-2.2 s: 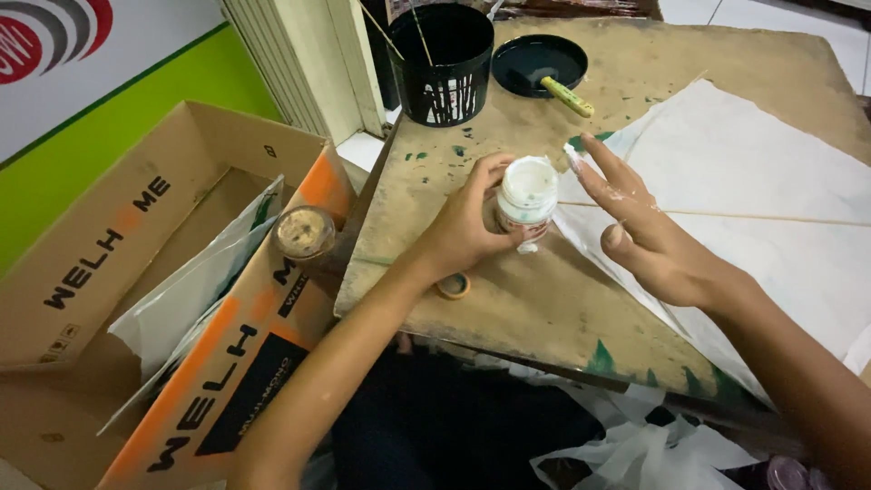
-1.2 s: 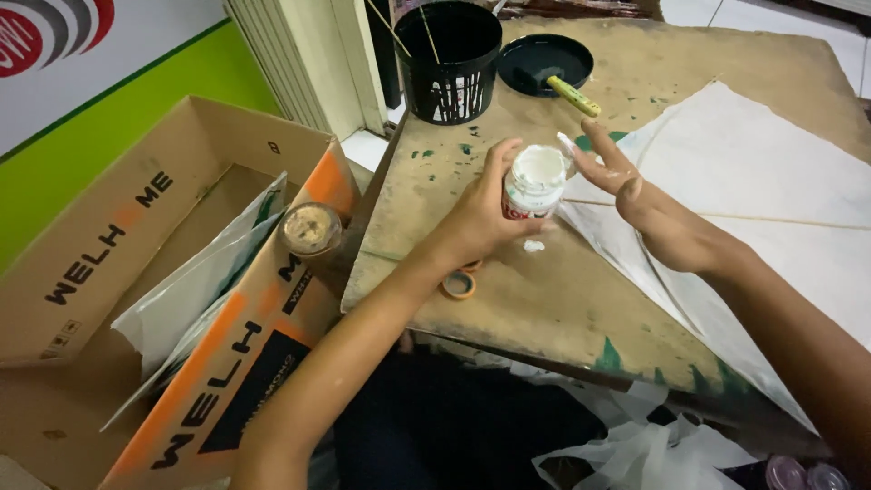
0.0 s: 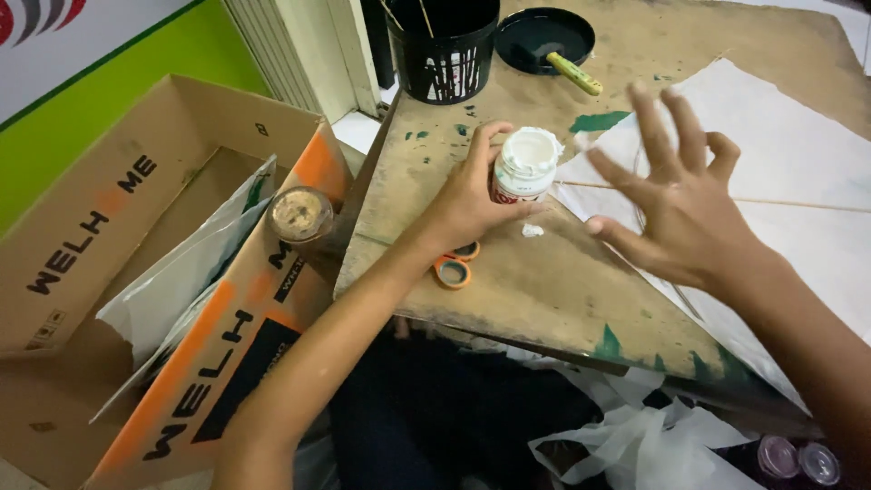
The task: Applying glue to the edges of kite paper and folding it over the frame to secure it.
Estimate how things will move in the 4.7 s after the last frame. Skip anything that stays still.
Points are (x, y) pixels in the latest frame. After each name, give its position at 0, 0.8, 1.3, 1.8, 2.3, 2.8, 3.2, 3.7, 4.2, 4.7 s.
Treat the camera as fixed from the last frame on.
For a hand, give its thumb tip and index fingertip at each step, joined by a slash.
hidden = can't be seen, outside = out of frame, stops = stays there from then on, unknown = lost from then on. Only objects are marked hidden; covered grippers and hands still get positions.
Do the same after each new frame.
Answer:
white glue jar with red label: (525, 167) (528, 170) (527, 168) (523, 168) (521, 163) (532, 169) (529, 182) (525, 180) (538, 201) (536, 202)
left hand: (545, 211)/(518, 130) (543, 211)/(518, 132) (544, 210)/(517, 134) (539, 210)/(513, 134) (543, 210)/(508, 130) (535, 211)/(518, 129) (540, 233)/(533, 150) (532, 229)/(527, 145) (503, 222)/(547, 171) (524, 223)/(548, 175)
right hand: (589, 227)/(582, 152) (610, 150)/(540, 140) (618, 183)/(607, 119) (539, 237)/(536, 134) (554, 242)/(580, 153) (606, 198)/(596, 129) (593, 230)/(576, 166) (605, 221)/(597, 152) (616, 222)/(603, 152) (579, 272)/(567, 218)

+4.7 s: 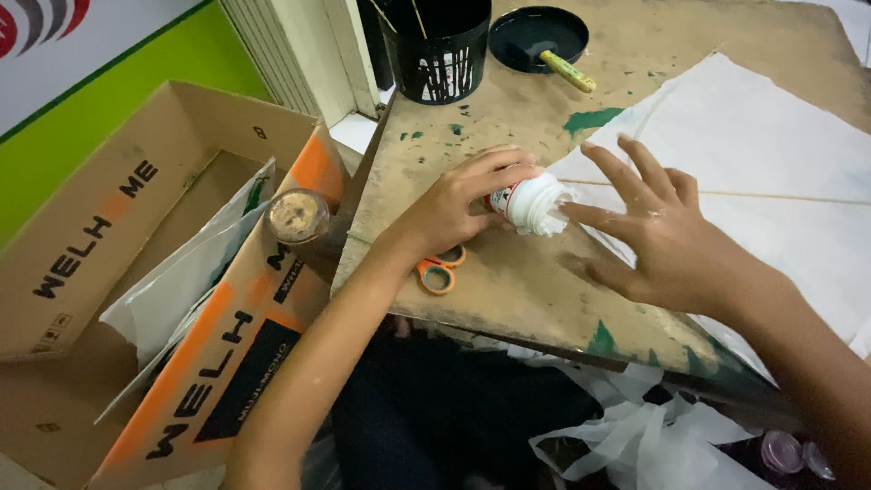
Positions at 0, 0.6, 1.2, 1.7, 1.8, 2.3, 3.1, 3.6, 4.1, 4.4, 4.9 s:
white glue jar with red label: (529, 201) (529, 199) (519, 174) (487, 163) stops
white paper kite with bamboo frame: (762, 196) (762, 196) (762, 196) (762, 196) (762, 196) (762, 196) (777, 204) (780, 207) (784, 206) stops
left hand: (517, 222)/(540, 175) (510, 215)/(537, 167) (518, 213)/(517, 141) (496, 153)/(477, 100) (496, 146)/(500, 132) (628, 247)/(629, 237) (619, 269)/(667, 234) (623, 273)/(672, 233) stops
right hand: (571, 270)/(560, 217) (574, 272)/(563, 216) (632, 231)/(594, 186) (813, 214)/(698, 187) (774, 256)/(708, 208) (730, 309)/(680, 276) (819, 348)/(714, 312) (751, 353)/(688, 315) (804, 338)/(725, 296) (736, 367)/(685, 306) (799, 352)/(711, 334)

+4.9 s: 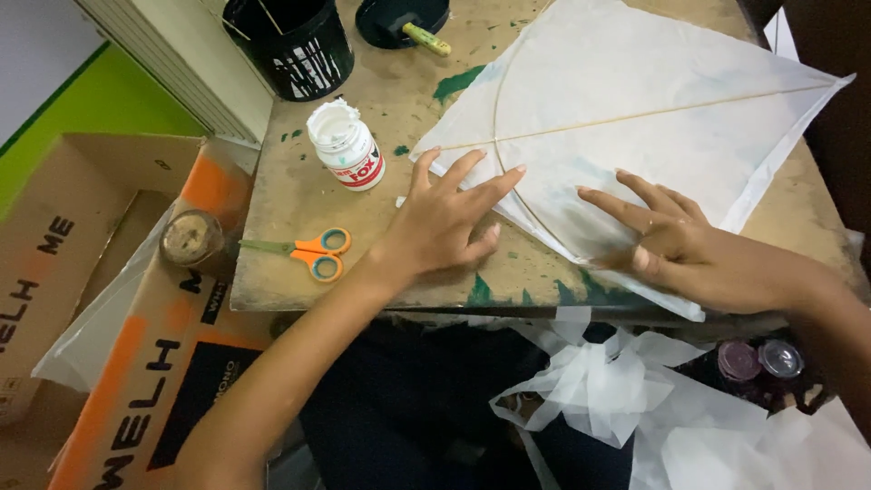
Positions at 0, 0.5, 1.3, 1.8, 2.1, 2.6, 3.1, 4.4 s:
white paper kite with bamboo frame: (615, 125) (615, 126) (590, 94) (588, 94) (582, 92) (584, 93) (573, 75) (570, 60)
left hand: (494, 225)/(517, 173) (530, 248)/(532, 164) (523, 195)/(540, 145) (523, 187)/(533, 144) (580, 204)/(541, 137) (568, 175)/(547, 121) (467, 164)/(476, 136) (441, 180)/(466, 140)
right hand: (627, 259)/(580, 261) (610, 291)/(586, 217) (610, 220)/(611, 140) (606, 211)/(619, 139) (621, 213)/(640, 131) (625, 219)/(643, 139) (641, 193)/(645, 133) (515, 178)/(484, 121)

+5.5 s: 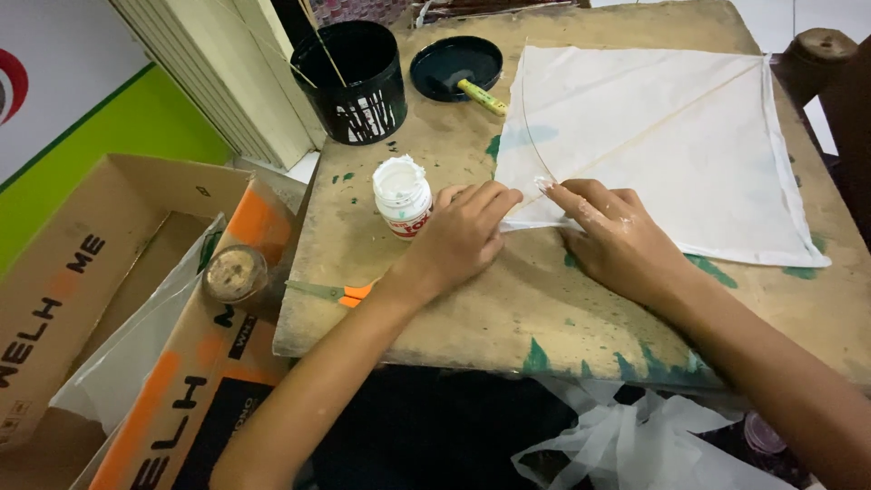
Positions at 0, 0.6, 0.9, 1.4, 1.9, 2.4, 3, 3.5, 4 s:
left hand: (493, 230)/(522, 199) (495, 216)/(529, 191) (497, 212)/(522, 198) (500, 228)/(520, 204) (505, 217)/(519, 207) (502, 215)/(520, 195) (512, 214)/(513, 166) (488, 197)/(515, 160) (508, 217)/(519, 186)
right hand: (571, 230)/(542, 181) (573, 224)/(555, 178) (576, 223)/(561, 175) (581, 232)/(565, 175) (583, 232)/(575, 176) (584, 229)/(579, 171) (585, 231)/(596, 155) (594, 229)/(611, 146) (625, 224)/(626, 146)

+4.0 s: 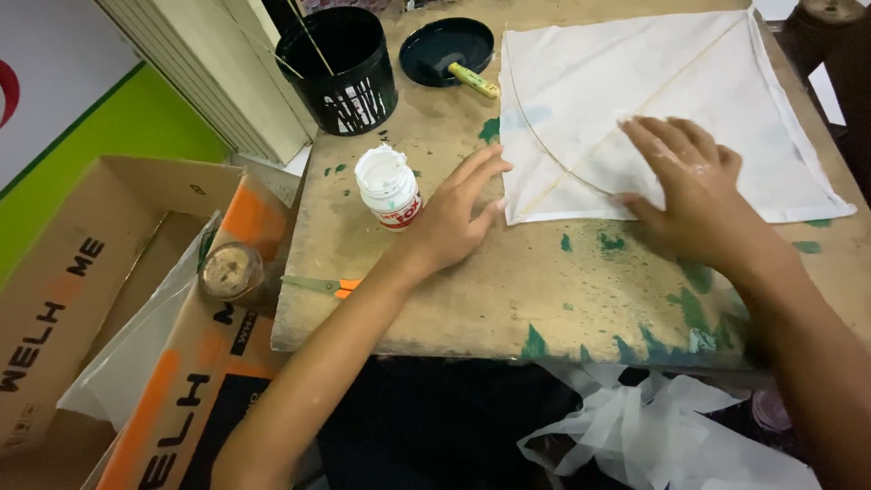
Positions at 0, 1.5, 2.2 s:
white paper kite with bamboo frame: (646, 112) (646, 114) (677, 126)
left hand: (502, 203)/(512, 170) (540, 264)/(546, 225) (530, 226)/(537, 201)
right hand: (622, 205)/(621, 124) (638, 235)/(619, 158) (618, 261)/(615, 184)

